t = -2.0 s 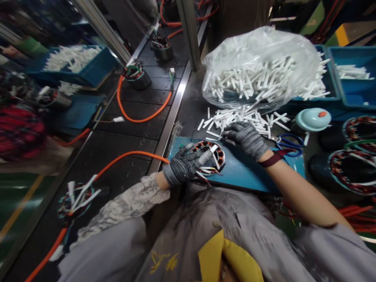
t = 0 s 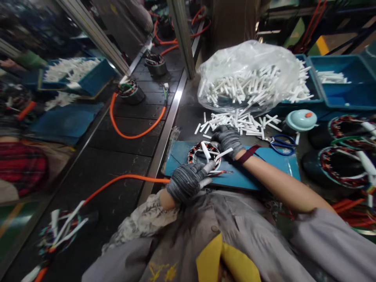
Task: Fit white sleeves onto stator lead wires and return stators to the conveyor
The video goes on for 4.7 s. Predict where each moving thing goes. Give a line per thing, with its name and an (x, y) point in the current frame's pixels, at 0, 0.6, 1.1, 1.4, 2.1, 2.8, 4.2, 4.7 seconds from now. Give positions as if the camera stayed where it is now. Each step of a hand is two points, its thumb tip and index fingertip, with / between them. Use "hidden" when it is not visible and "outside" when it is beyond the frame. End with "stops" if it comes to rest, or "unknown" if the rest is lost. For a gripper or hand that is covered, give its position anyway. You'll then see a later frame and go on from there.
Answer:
stator with orange cable: (204, 158) (203, 158) (203, 158) (203, 157) (203, 157) (203, 157) (205, 158) (184, 162)
white sleeve: (224, 153) (224, 153) (224, 153) (224, 153) (224, 153) (224, 153) (225, 152) (200, 148)
white sleeve: hidden hidden hidden hidden hidden (232, 134) (226, 174) (207, 165)
left hand: (209, 175)/(212, 163) (211, 176)/(214, 163) (210, 176)/(213, 163) (210, 176)/(213, 162) (211, 177)/(214, 163) (206, 175)/(213, 170) (208, 176)/(206, 163) (194, 178)/(196, 165)
right hand: (212, 140)/(214, 138) (206, 140)/(203, 139) (211, 136)/(210, 133) (212, 135)/(211, 134) (215, 137)/(210, 134) (232, 135)/(225, 130) (244, 158)/(235, 164) (250, 171)/(245, 168)

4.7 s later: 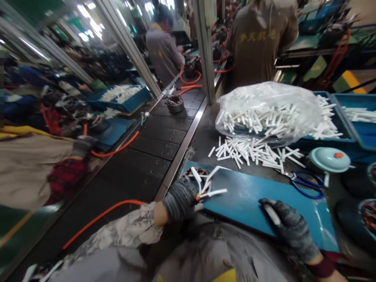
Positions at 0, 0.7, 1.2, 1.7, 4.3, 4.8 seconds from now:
stator with orange cable: (195, 185) (131, 155) (101, 196) stops
white sleeve: (213, 172) (144, 146) hidden hidden hidden hidden
left hand: (203, 204)/(206, 190) (146, 156)/(136, 151) unknown

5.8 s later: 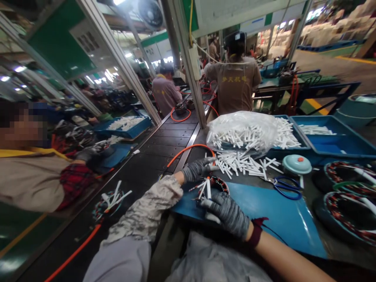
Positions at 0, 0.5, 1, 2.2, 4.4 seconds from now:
stator with orange cable: (213, 193) (225, 200) (227, 200) (228, 201) (208, 189)
left hand: (207, 171)/(216, 170) (201, 192)/(203, 189) (227, 195)/(228, 190) (237, 201)/(229, 196) (216, 208)/(207, 198)
right hand: (207, 216)/(200, 203) (229, 182)/(226, 189) (235, 194)/(228, 188) (241, 194)/(241, 191) (242, 185)/(242, 180)

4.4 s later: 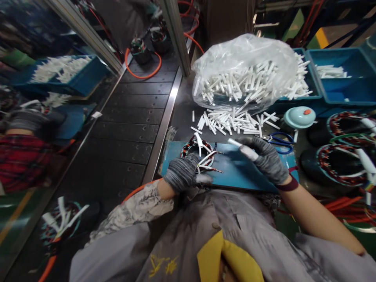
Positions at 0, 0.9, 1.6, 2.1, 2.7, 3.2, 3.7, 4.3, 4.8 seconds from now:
white sleeve: (235, 143) (220, 153) (224, 158) (218, 160) (215, 161) (222, 152) stops
white sleeve: hidden hidden hidden hidden hidden hidden (225, 131) (237, 159) (219, 164)
left hand: (208, 171)/(197, 162) (199, 165)/(201, 161) (200, 164)/(206, 159) (202, 165)/(207, 161) (200, 165)/(205, 160) (206, 172)/(206, 157) (205, 165)/(211, 157) (206, 166)/(211, 158) (206, 166)/(208, 160)
right hand: (239, 149)/(237, 143) (217, 155)/(216, 158) (220, 161)/(218, 158) (214, 158)/(226, 169) (214, 158)/(216, 172) (221, 144)/(221, 150) (226, 137)/(228, 135) (235, 162)/(233, 157) (215, 160)/(214, 176)

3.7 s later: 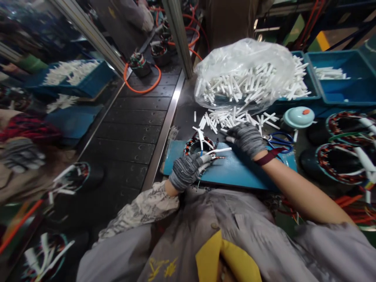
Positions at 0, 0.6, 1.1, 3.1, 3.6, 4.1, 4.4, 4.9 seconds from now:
stator with orange cable: (199, 150) (199, 150) (200, 149) hidden (95, 154) stops
white sleeve: (226, 131) (237, 158) (219, 162) hidden hidden hidden hidden hidden
right hand: (226, 137)/(229, 134) (235, 160)/(233, 156) (216, 158)/(215, 173) (249, 171)/(240, 167) (251, 173)/(241, 170) (246, 171)/(240, 168) (245, 172)/(240, 168) (250, 174)/(244, 164)

